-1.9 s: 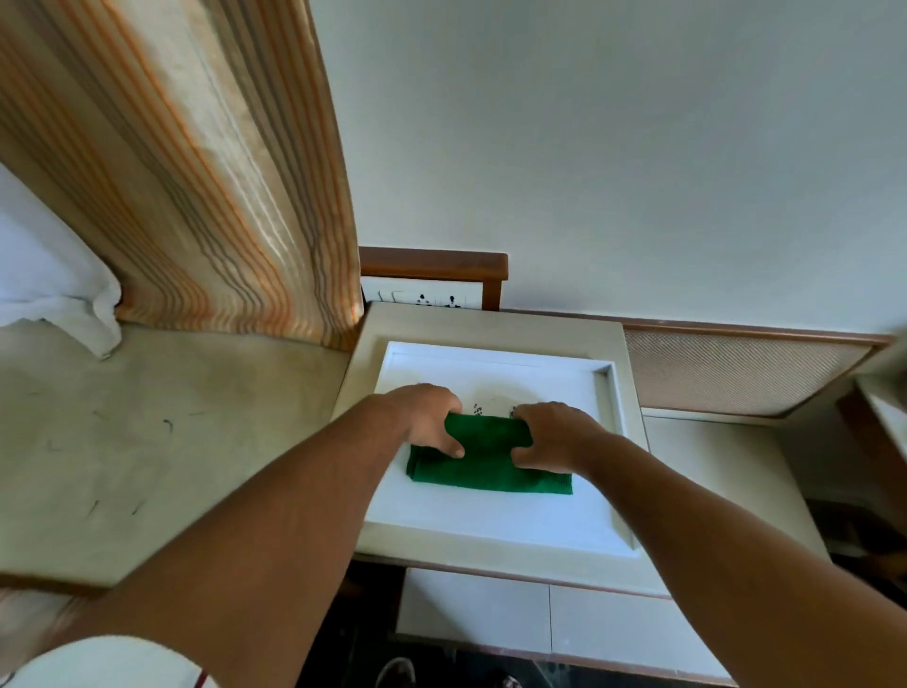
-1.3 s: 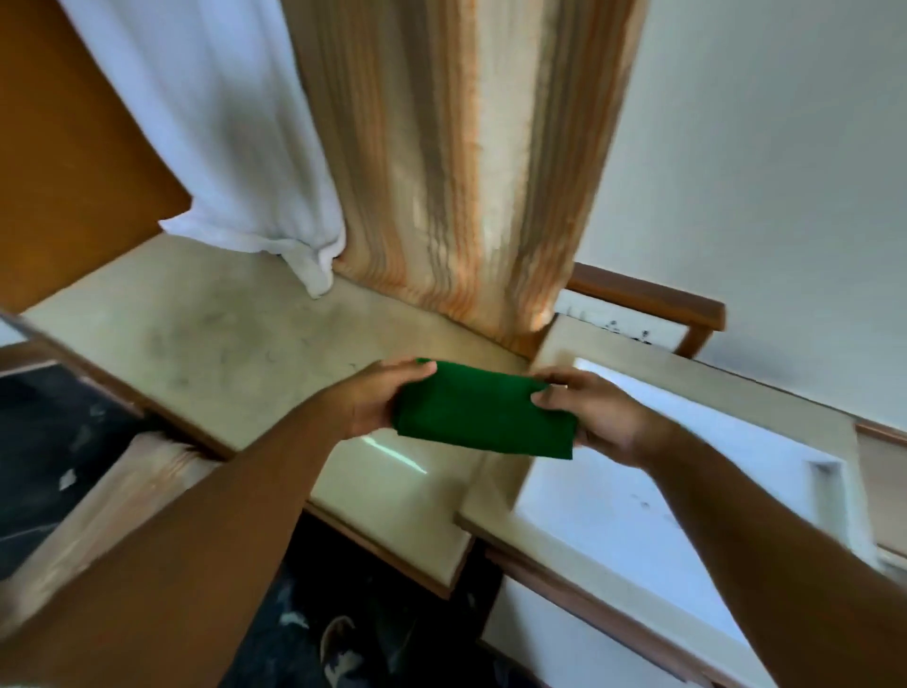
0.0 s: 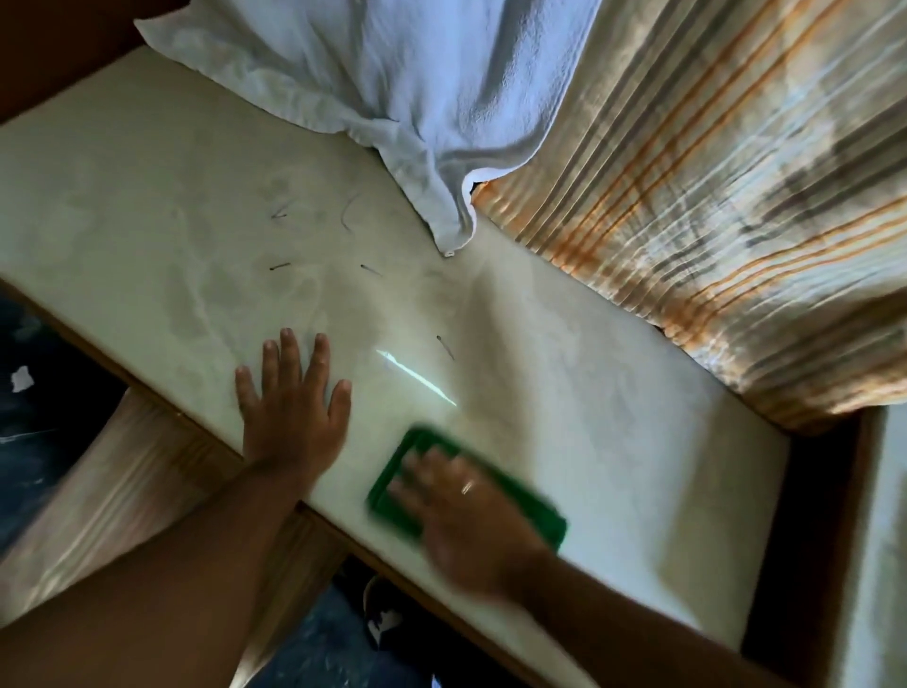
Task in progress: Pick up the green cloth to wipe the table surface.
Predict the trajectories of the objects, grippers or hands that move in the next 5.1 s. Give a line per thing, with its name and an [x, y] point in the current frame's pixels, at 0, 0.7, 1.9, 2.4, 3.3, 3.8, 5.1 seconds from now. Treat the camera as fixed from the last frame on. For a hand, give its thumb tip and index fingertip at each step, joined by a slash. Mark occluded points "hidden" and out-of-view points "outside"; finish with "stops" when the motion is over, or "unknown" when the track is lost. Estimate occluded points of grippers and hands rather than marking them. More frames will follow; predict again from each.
green cloth: [465, 504] [494, 339] [410, 264] [347, 258] [245, 360] [267, 323] [331, 364]
left hand: [341, 382]/[313, 337] [340, 384]/[313, 337] [207, 266]/[170, 228] [208, 266]/[172, 229] [156, 248]/[124, 213] stops
right hand: [432, 525]/[406, 474] [452, 335]/[446, 293] [381, 255]/[396, 226] [313, 267]/[306, 232] [199, 400]/[179, 353] [224, 354]/[218, 300] [303, 404]/[282, 365]

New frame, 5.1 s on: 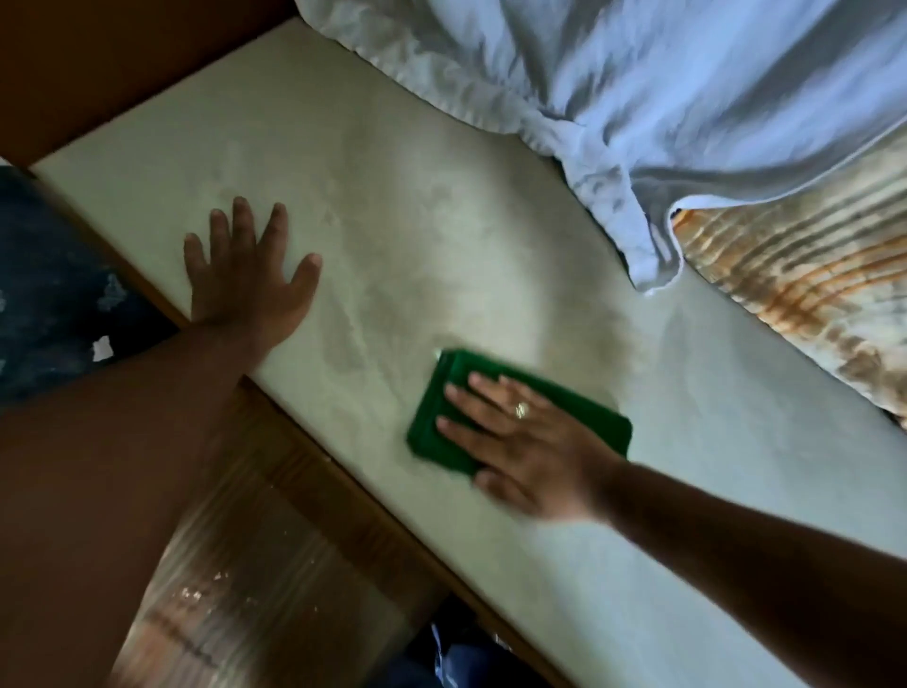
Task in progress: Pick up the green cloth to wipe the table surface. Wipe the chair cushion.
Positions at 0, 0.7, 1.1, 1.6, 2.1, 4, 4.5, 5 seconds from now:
green cloth: [516, 426] [541, 514] [309, 674] [211, 563] [247, 539] hidden [245, 687] [311, 550]
left hand: [312, 259]/[273, 211] [501, 493]/[458, 446] [232, 661]/[249, 619] [158, 552]/[136, 522] [136, 559]/[125, 513] [125, 550]/[113, 512] [144, 542]/[127, 509] [218, 527]/[206, 490]
right hand: [474, 468]/[446, 415] [575, 545]/[587, 503] outside/[334, 634] [201, 553]/[197, 498] [215, 565]/[201, 522] unknown

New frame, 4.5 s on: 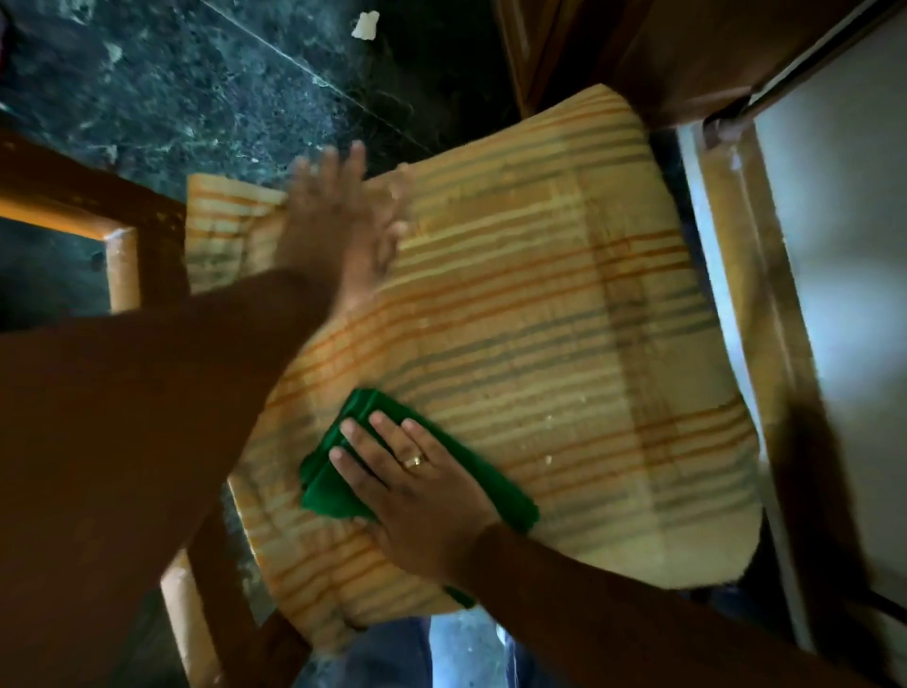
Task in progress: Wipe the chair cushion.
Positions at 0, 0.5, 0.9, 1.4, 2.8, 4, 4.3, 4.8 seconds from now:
green cloth: [418, 489] [596, 392] [506, 510] [581, 345] [491, 318] [619, 147] [471, 419] [478, 450]
left hand: [404, 224]/[403, 167] [490, 274]/[500, 216] [488, 274]/[500, 217] [396, 257]/[396, 197] [379, 247]/[385, 193] [382, 249]/[385, 197] [380, 249]/[386, 198] [449, 436]/[404, 406]
right hand: [361, 520]/[348, 452] [542, 381]/[562, 316] [479, 502]/[454, 447] [527, 317]/[559, 260] [447, 307]/[448, 247] [568, 106]/[586, 64] [423, 462]/[397, 399] [503, 481]/[538, 441]

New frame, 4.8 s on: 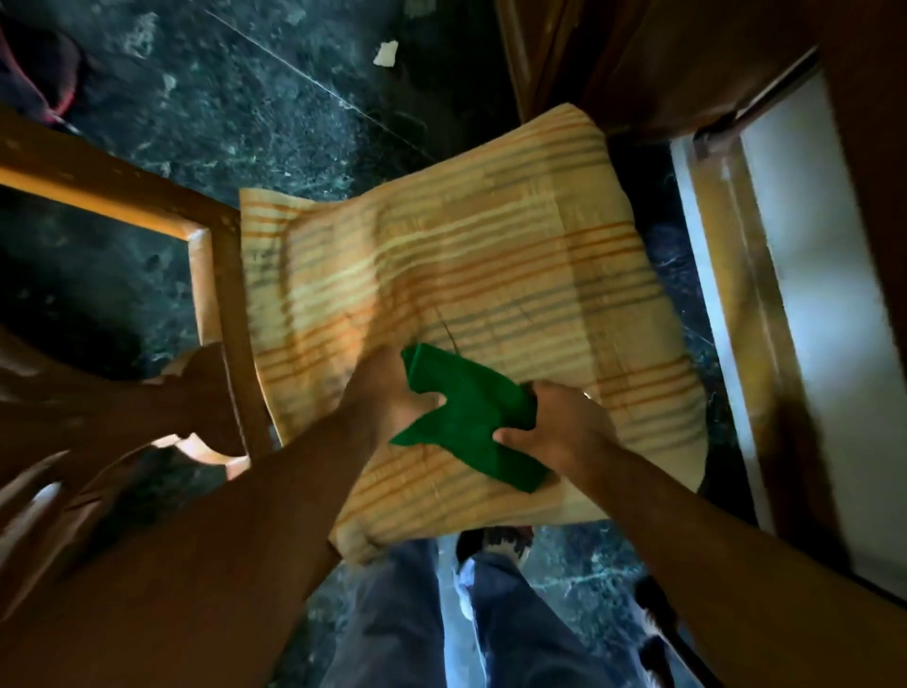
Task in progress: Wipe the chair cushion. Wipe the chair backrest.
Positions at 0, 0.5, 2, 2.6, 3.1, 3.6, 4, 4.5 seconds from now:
green cloth: [472, 411] [362, 409] hidden hidden hidden hidden hidden outside
right hand: [491, 434]/[521, 406] [649, 414]/[622, 367] unknown

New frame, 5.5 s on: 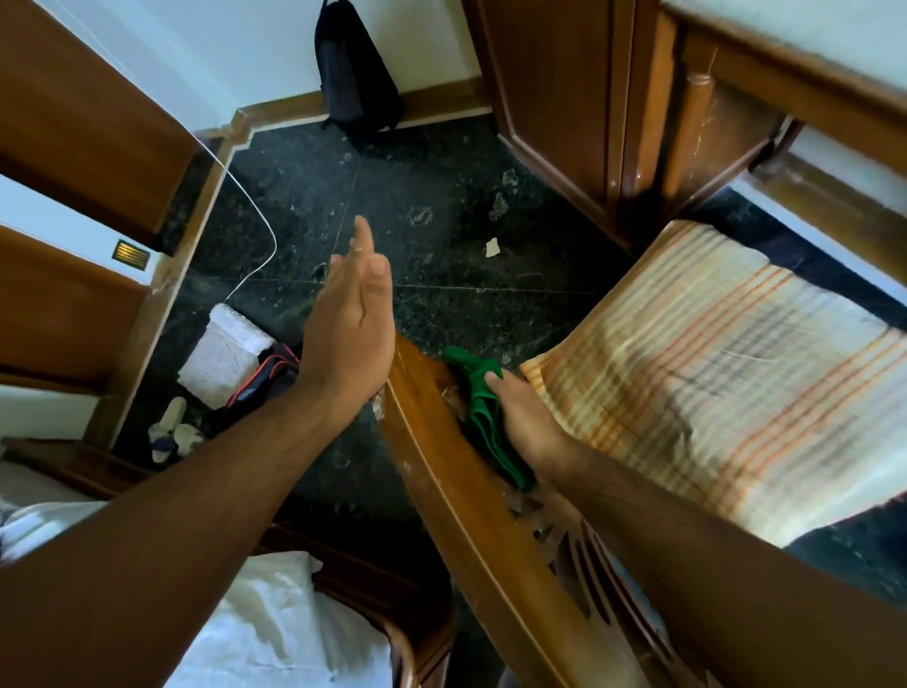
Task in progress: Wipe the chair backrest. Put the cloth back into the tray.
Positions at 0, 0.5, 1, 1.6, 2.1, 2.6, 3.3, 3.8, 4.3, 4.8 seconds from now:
green cloth: [485, 414] [405, 439] [346, 437] [409, 408] [403, 381] [483, 400] [373, 434] [525, 556] hidden hidden
left hand: [375, 257]/[359, 216] [278, 260]/[368, 219] [322, 293]/[345, 244] [419, 399]/[423, 383] [411, 364]/[382, 353] [452, 408]/[418, 417] [365, 403]/[415, 386] [406, 450]/[440, 460] unknown
right hand: [486, 373]/[464, 377] [388, 500]/[370, 393] [359, 487]/[423, 383] [462, 543]/[561, 418] [462, 561]/[539, 416] [502, 541]/[539, 421] [283, 540]/[391, 462] [594, 576]/[583, 560] unknown

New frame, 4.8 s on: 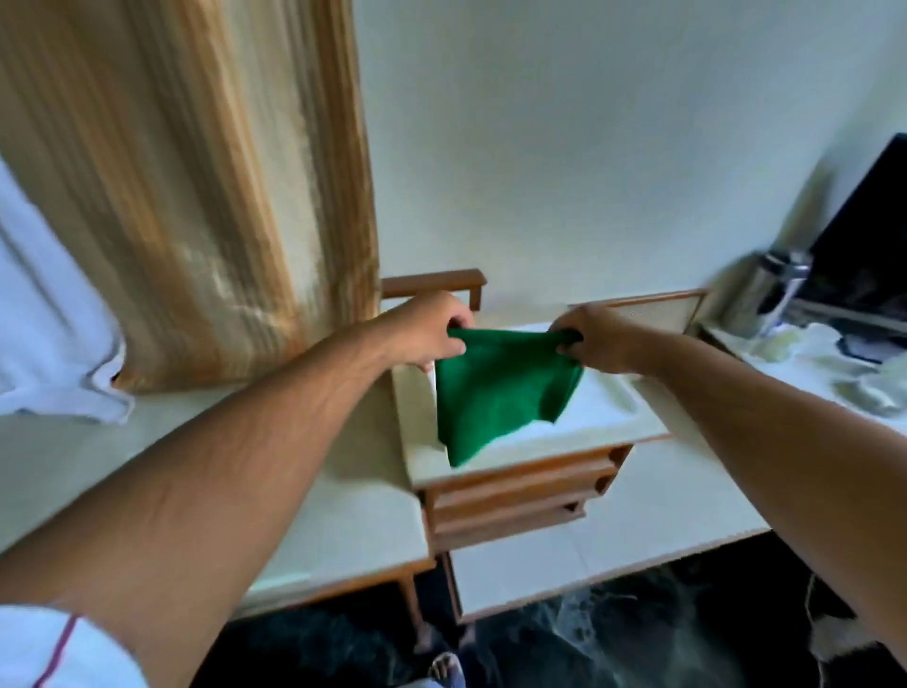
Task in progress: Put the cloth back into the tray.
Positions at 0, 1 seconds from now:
left hand: [461, 346]/[467, 342] [506, 367]/[488, 346]
right hand: [566, 349]/[554, 353] [519, 366]/[518, 343]

